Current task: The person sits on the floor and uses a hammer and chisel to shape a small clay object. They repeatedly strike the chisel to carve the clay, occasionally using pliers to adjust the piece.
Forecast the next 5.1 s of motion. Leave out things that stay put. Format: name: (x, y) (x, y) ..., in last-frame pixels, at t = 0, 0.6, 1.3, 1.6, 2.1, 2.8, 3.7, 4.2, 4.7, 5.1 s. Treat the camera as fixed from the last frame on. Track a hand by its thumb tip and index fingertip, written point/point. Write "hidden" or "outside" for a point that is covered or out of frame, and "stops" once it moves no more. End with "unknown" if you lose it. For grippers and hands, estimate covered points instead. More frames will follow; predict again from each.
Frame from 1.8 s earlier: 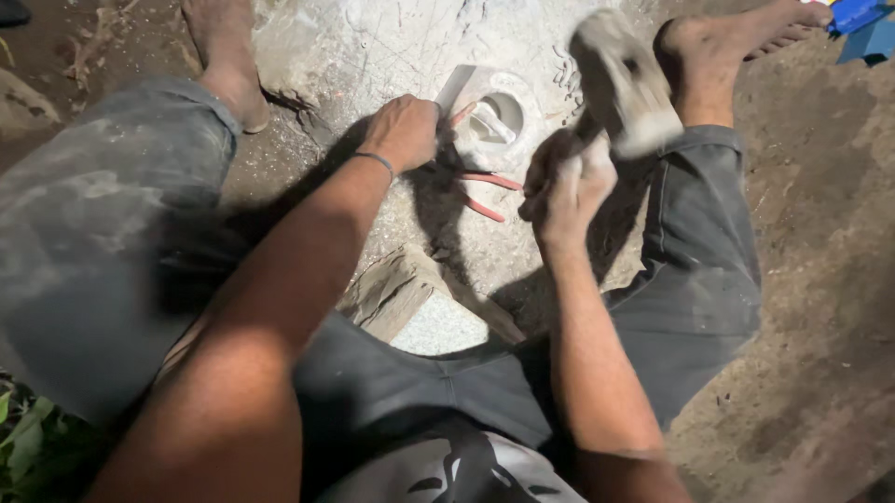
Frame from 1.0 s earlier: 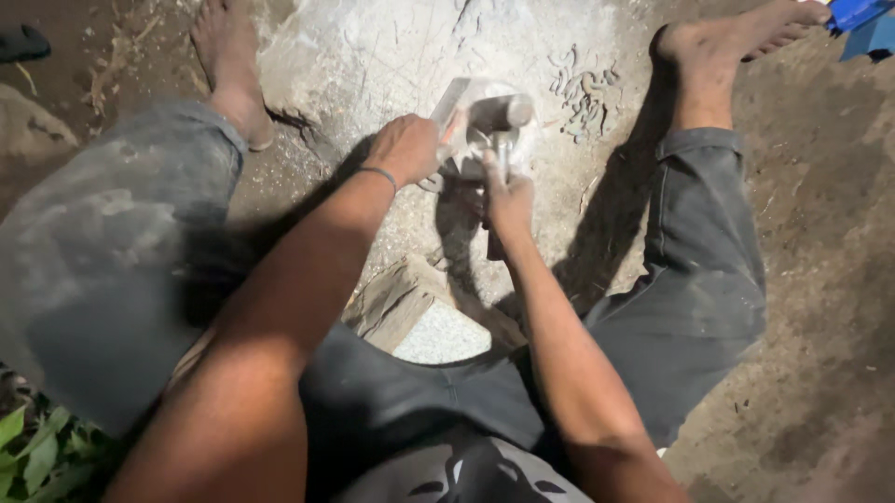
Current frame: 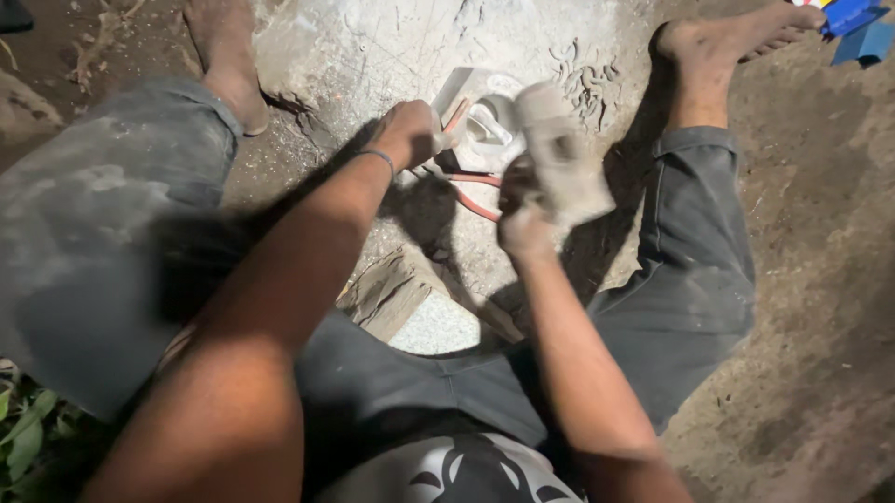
small metal hammer: (557, 161) (478, 140) (530, 111) (488, 147) (490, 147) (541, 107) (541, 137) (480, 211) (452, 249) (452, 249)
short copper-colored rod (chisel): (456, 117) (457, 120) (457, 122) (455, 124) (452, 127) (448, 131) (453, 126) (499, 126) (563, 126) (548, 114)
left hand: (450, 143)/(431, 143) (450, 147)/(430, 143) (450, 148)/(438, 137) (448, 151)/(434, 139) (452, 151)/(435, 140) (446, 141)/(426, 139) (447, 146)/(437, 144) (452, 92)/(428, 97) (525, 154)/(541, 130) (460, 42)/(439, 16)
right hand: (529, 171)/(513, 168) (477, 158)/(485, 160) (513, 151)/(518, 165) (484, 171)/(497, 173) (485, 161)/(494, 173) (517, 145)/(516, 152) (510, 169)/(515, 143) (484, 220)/(497, 198) (555, 129)/(544, 123) (540, 120)/(556, 120)

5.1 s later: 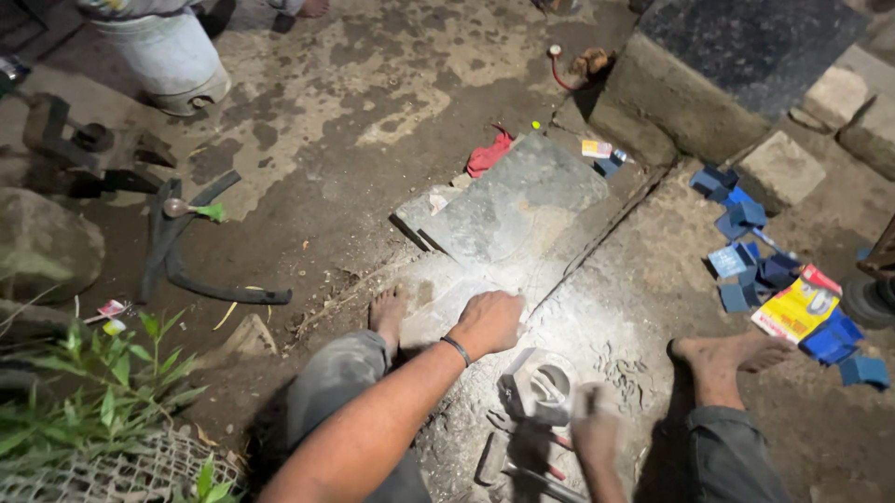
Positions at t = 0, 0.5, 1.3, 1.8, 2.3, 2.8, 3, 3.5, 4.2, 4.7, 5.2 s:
red-handled pliers: (538, 444) (538, 444) (538, 444) (538, 444) (539, 435) (539, 427) (561, 408) (551, 377) (553, 360) (546, 361) (547, 371)
short copper-colored rod (chisel): (578, 378) (565, 369) (552, 405) (563, 331) (544, 312) (547, 272) (548, 277) (539, 258) (542, 269) (543, 271) (570, 304)
left hand: (521, 331)/(510, 320) (526, 332)/(525, 321) (536, 381)/(552, 376) (569, 319)/(577, 327) (551, 322)/(555, 315) (559, 280)/(564, 285) (560, 287)/(563, 286) (545, 263)/(550, 264) (556, 277)/(556, 274) (560, 276)/(565, 281) (557, 312)/(571, 299)
right hand: (574, 383)/(585, 384) (565, 385)/(568, 383) (555, 413)/(563, 416) (548, 475)/(553, 468) (519, 460)/(516, 443) (539, 433)/(546, 431) (590, 403)/(589, 395) (528, 406)/(520, 410) (528, 387)/(528, 386) (525, 387)/(519, 398) (525, 386)/(522, 404)

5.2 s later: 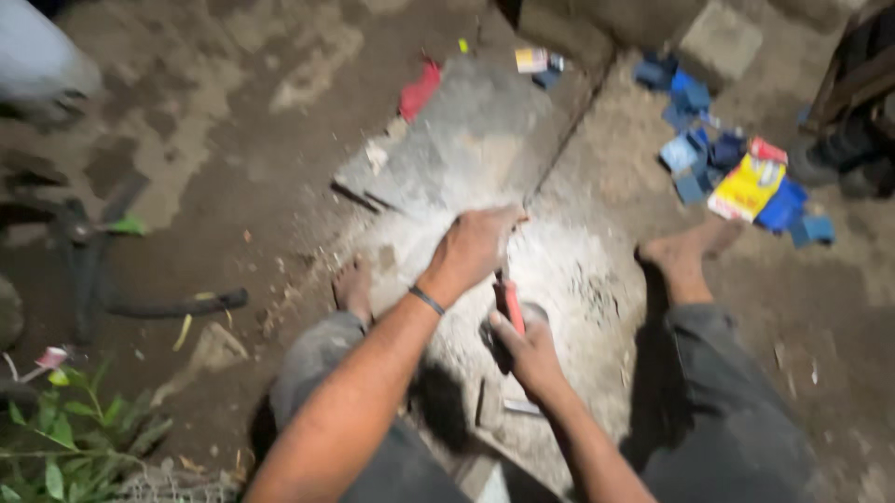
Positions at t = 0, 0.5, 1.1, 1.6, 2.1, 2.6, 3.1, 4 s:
red-handled pliers: (508, 293) (525, 271) (524, 281) (514, 288) (489, 303) (499, 370) (510, 411) (506, 411)
short copper-colored rod (chisel): (519, 219) (476, 177) (478, 181) (490, 191) (461, 180) (425, 176) (419, 179) (493, 231)
left hand: (507, 230)/(518, 214) (490, 178)/(498, 182) (496, 183)/(500, 190) (506, 197)/(511, 196) (475, 183)/(486, 190) (434, 171)/(443, 177) (434, 175)/(441, 179) (488, 245)/(493, 243)
right hand: (492, 313)/(493, 331) (501, 307)/(502, 315) (499, 313)/(501, 319) (499, 320)/(501, 333) (476, 339)/(485, 363) (490, 412)/(503, 442) (511, 459)/(506, 459) (528, 421)/(540, 416)

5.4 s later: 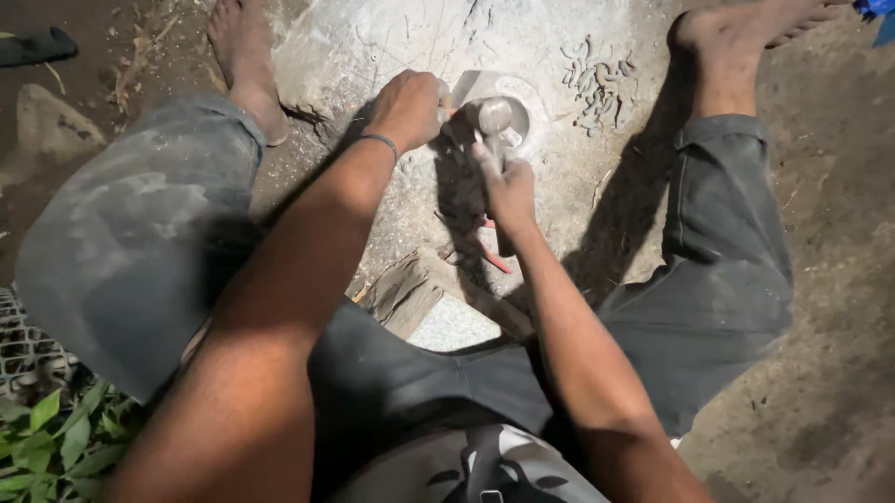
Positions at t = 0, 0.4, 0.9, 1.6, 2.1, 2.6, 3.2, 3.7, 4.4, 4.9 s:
small metal hammer: (494, 134) (486, 140) (483, 143) (487, 137) (509, 131) (510, 132) (513, 132) (514, 134) (497, 148) (481, 239)
short copper-colored rod (chisel): (449, 109) (445, 114) (451, 113) (453, 109) (457, 112) (449, 114) (463, 123) (465, 121) (456, 118) hidden
left hand: (429, 116)/(446, 112) (436, 114)/(435, 110) (434, 114)/(437, 111) (428, 107)/(440, 106) (435, 114)/(440, 106) (435, 115)/(438, 114) (431, 112)/(440, 111) (431, 113)/(438, 111) (429, 114)/(429, 112) (512, 138)/(502, 123)
right hand: (483, 150)/(488, 164) (485, 157)/(485, 161) (469, 158)/(477, 183) (475, 152)/(482, 184) (496, 156)/(494, 192) (499, 160)/(494, 185) (497, 166)/(499, 183) (502, 171)/(499, 178) (487, 172)/(502, 185) (503, 154)/(514, 127)

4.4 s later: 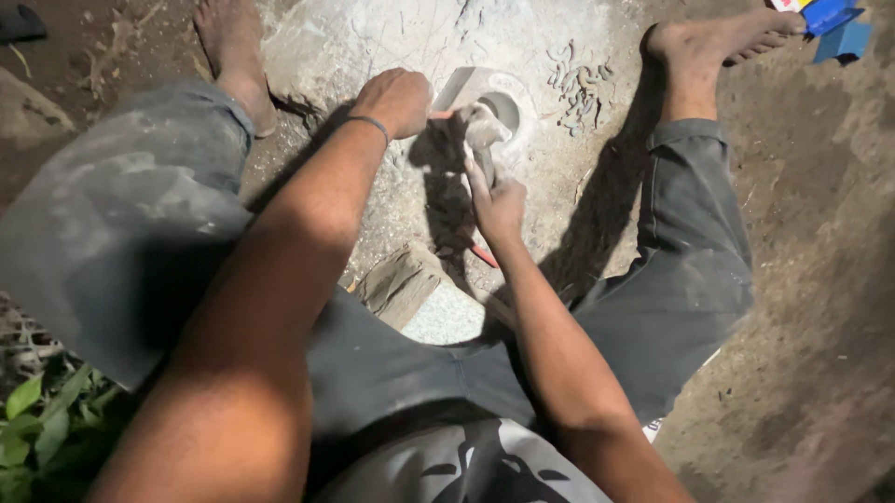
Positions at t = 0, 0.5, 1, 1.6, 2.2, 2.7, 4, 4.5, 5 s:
small metal hammer: (481, 145) (468, 236) stops
red-handled pliers: (477, 247) (477, 247) (477, 247) (477, 247) (477, 247) (477, 247) (512, 224) (515, 261) (563, 206)
short copper-colored rod (chisel): (441, 115) hidden hidden hidden hidden (695, 1) hidden outside outside
left hand: (414, 109)/(414, 107) (496, 136)/(487, 121) outside outside outside (719, 31)/(743, 24) unknown
right hand: (470, 169)/(484, 182) (488, 151)/(500, 124) (515, 149)/(514, 147) (533, 103)/(549, 98) (645, 81)/(650, 78) (646, 158)/(617, 110) (486, 241)/(495, 231) (479, 265)/(487, 262) (541, 225)/(527, 203)

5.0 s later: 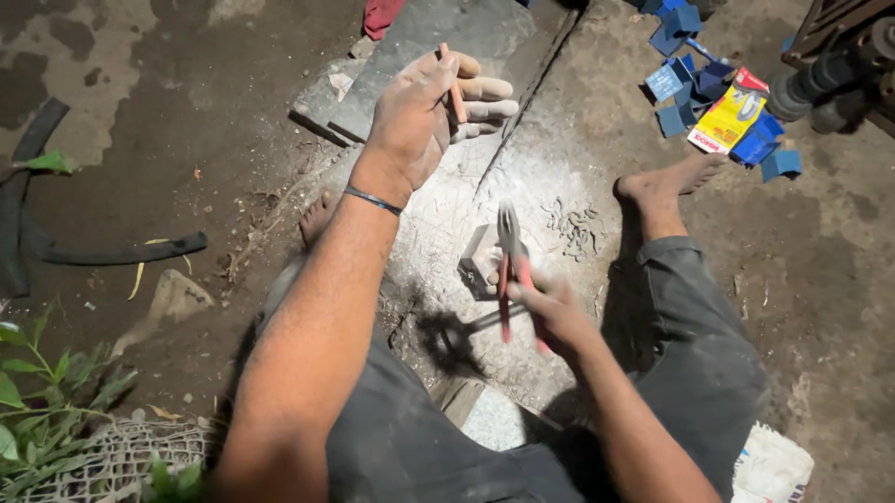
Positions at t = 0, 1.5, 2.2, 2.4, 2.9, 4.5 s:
red-handled pliers: (513, 265) (420, 200) (418, 200) (414, 190) (500, 234) (454, 346)
short copper-colored rod (chisel): (453, 87) (398, 106) (403, 37) (405, 42) hidden hidden
left hand: (446, 56)/(472, 68) (393, 43)/(393, 54) (389, 0)/(419, 31) outside/(413, 20) outside/(350, 14) (455, 194)/(460, 186)
right hand: (515, 295)/(503, 285) (410, 221)/(407, 234) (442, 195)/(419, 212) (421, 196)/(401, 194) (466, 225)/(465, 230) (500, 349)/(509, 344)

